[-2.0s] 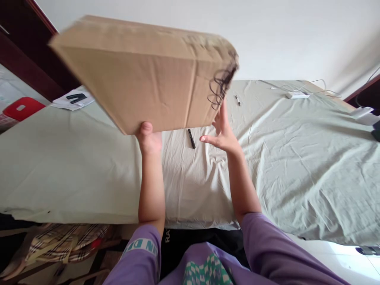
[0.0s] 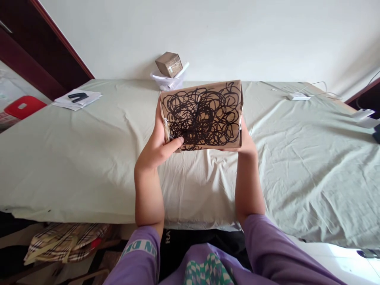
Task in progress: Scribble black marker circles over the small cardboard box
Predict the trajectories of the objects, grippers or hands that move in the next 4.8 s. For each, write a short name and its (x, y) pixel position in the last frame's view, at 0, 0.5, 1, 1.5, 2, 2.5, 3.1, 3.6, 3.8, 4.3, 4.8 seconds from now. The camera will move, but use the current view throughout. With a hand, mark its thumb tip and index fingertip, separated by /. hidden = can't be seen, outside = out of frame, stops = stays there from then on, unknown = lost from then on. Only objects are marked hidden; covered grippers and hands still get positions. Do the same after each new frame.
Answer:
cardboard box with black scribbles: (202, 116) (200, 114) (181, 126) (170, 133) (175, 136) (180, 136) (189, 139) (189, 139) (189, 139) (175, 138) (184, 136)
black marker: (196, 142) (196, 142) (196, 142) (197, 137) (206, 119) (229, 126) (234, 128) (228, 127) (227, 128) (206, 137) (215, 124)
black marker cap: hidden hidden hidden hidden hidden hidden hidden hidden hidden (199, 138) (208, 110)

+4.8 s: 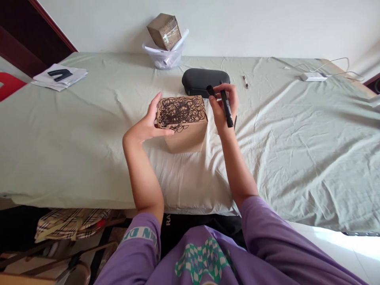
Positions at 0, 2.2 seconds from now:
black marker: (226, 107) (208, 115)
right hand: (209, 98)/(213, 93) (205, 124)/(207, 115)

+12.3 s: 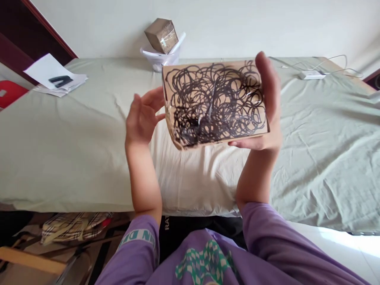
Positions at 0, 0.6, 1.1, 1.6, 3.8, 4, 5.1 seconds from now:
cardboard box with black scribbles: (215, 104) (212, 93) (206, 99) (181, 110) (192, 116) (193, 115) (201, 121)
black marker: hidden hidden hidden (209, 124) (227, 116) (230, 116) hidden
left hand: (141, 105)/(170, 87) (186, 122)/(163, 61) (179, 159)/(156, 71) (176, 141)/(151, 81) (187, 140)/(175, 90) (189, 142)/(174, 89) (201, 150)/(190, 92)
right hand: (228, 152)/(246, 61) (216, 137)/(239, 81) (219, 146)/(234, 77) (218, 114)/(235, 104) (202, 106)/(205, 108) (202, 107)/(204, 113) unknown

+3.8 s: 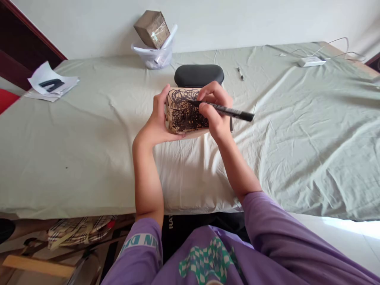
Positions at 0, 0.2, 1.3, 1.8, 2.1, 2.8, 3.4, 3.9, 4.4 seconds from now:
cardboard box with black scribbles: (188, 112) (189, 112) (197, 118) (178, 111) (174, 114) (179, 122) (179, 122) (179, 122) (177, 114)
black marker: (224, 110) (228, 110) hidden (244, 89) (206, 118) (201, 110) (225, 116) (221, 101) (200, 120)
black marker cap: hidden hidden hidden hidden (199, 122) (178, 104) (173, 112) (188, 98) (199, 112)
left hand: (185, 138)/(168, 86) (186, 140)/(167, 85) (199, 147)/(183, 87) (176, 131)/(147, 84) (167, 128)/(144, 90) (180, 111)/(174, 92) (174, 112)/(179, 96) (188, 125)/(172, 79) (170, 129)/(146, 87)

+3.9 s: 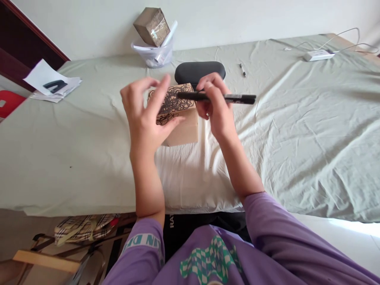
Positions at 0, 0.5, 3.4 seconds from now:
cardboard box with black scribbles: (177, 115) (177, 113) (172, 105)
black marker: (220, 98) (200, 119) (200, 119)
black marker cap: (186, 96) (199, 111) (199, 111)
black smartphone: (227, 117) (227, 117) (220, 107)
left hand: (186, 124)/(169, 76) (169, 128)/(145, 86) (169, 124)/(150, 95)
right hand: (202, 75)/(203, 91) (212, 121)/(202, 107) (228, 99)/(222, 107)

